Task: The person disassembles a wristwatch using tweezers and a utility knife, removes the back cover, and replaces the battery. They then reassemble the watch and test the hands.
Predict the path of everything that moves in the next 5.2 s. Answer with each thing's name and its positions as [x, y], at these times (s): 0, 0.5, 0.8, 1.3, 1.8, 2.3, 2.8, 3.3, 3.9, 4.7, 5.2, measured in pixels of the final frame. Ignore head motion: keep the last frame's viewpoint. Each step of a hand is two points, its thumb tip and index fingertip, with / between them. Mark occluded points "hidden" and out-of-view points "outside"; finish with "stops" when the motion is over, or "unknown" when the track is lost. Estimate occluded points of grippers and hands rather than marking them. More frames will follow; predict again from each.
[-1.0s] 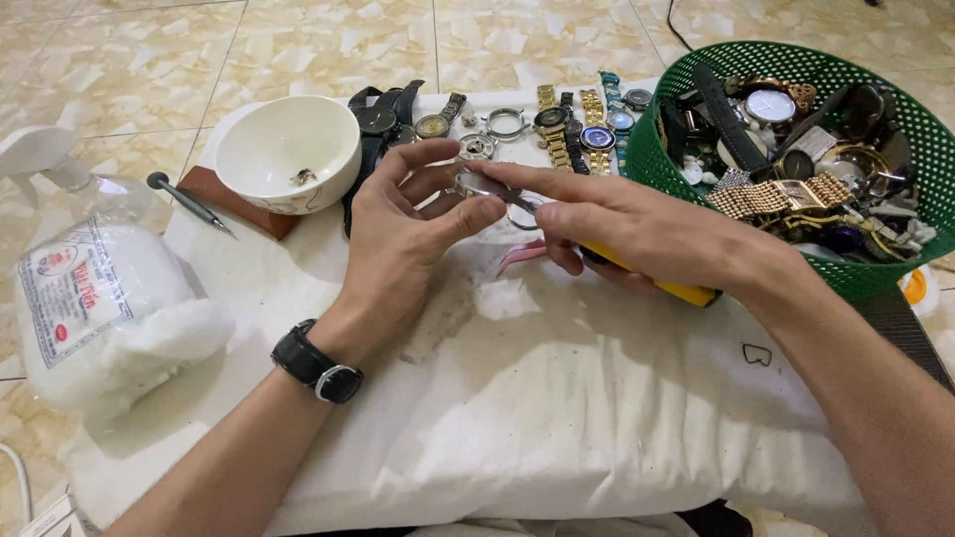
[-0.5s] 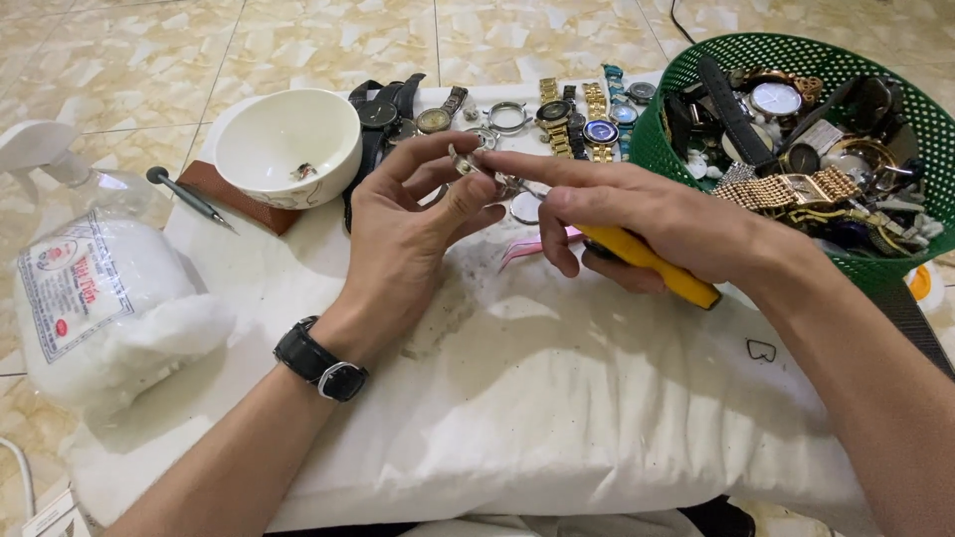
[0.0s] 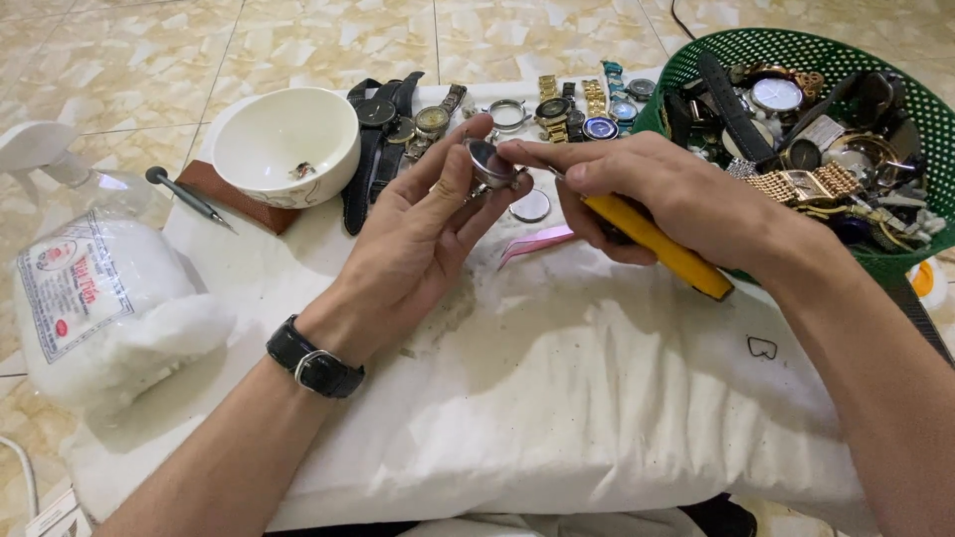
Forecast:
yellow utility knife: [624, 218] [607, 238] [608, 240] [587, 232] [594, 231] [604, 241] [587, 230] [602, 239] [584, 224] [577, 223] [574, 215]
left hand: [454, 156]/[488, 122] [465, 173]/[483, 120] [472, 175]/[488, 118] [462, 174]/[483, 122] [472, 169]/[491, 124] [473, 177]/[493, 122] stops
right hand: [577, 171]/[506, 156] [543, 197]/[495, 121] [544, 202]/[491, 134] [525, 212]/[487, 128] [531, 205]/[484, 116] [537, 207]/[483, 125] [526, 210]/[484, 122] [536, 201]/[486, 111] [525, 199]/[481, 124] [525, 210]/[483, 117] [527, 204]/[489, 121]

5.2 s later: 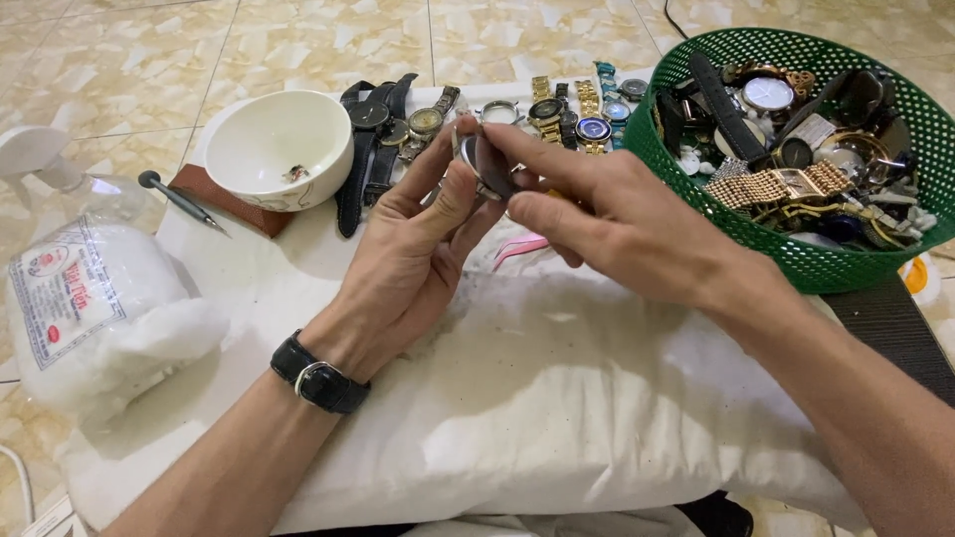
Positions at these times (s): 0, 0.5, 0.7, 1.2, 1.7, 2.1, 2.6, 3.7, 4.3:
silver round wristwatch: [482, 164] [473, 153] [471, 148] [473, 150] [483, 154] [475, 161] [466, 164] [447, 184] [445, 176]
yellow utility knife: [567, 218] [566, 212] [562, 210] [582, 202] [586, 211] [585, 217] [573, 211] [547, 225] [540, 223]
left hand: [459, 180]/[468, 126] [444, 162]/[464, 114] [440, 160]/[457, 113] [450, 158]/[475, 114] [446, 153]/[488, 145] [431, 140]/[509, 146] [419, 131]/[482, 184] [407, 129]/[454, 202] [396, 128]/[466, 187]
right hand: [520, 207]/[481, 124] [510, 216]/[488, 115] [512, 210]/[526, 157] [541, 163]/[507, 164] [535, 166]/[488, 125] [545, 178]/[497, 127] [533, 198]/[491, 154] [495, 232]/[451, 159] [491, 228]/[445, 146]

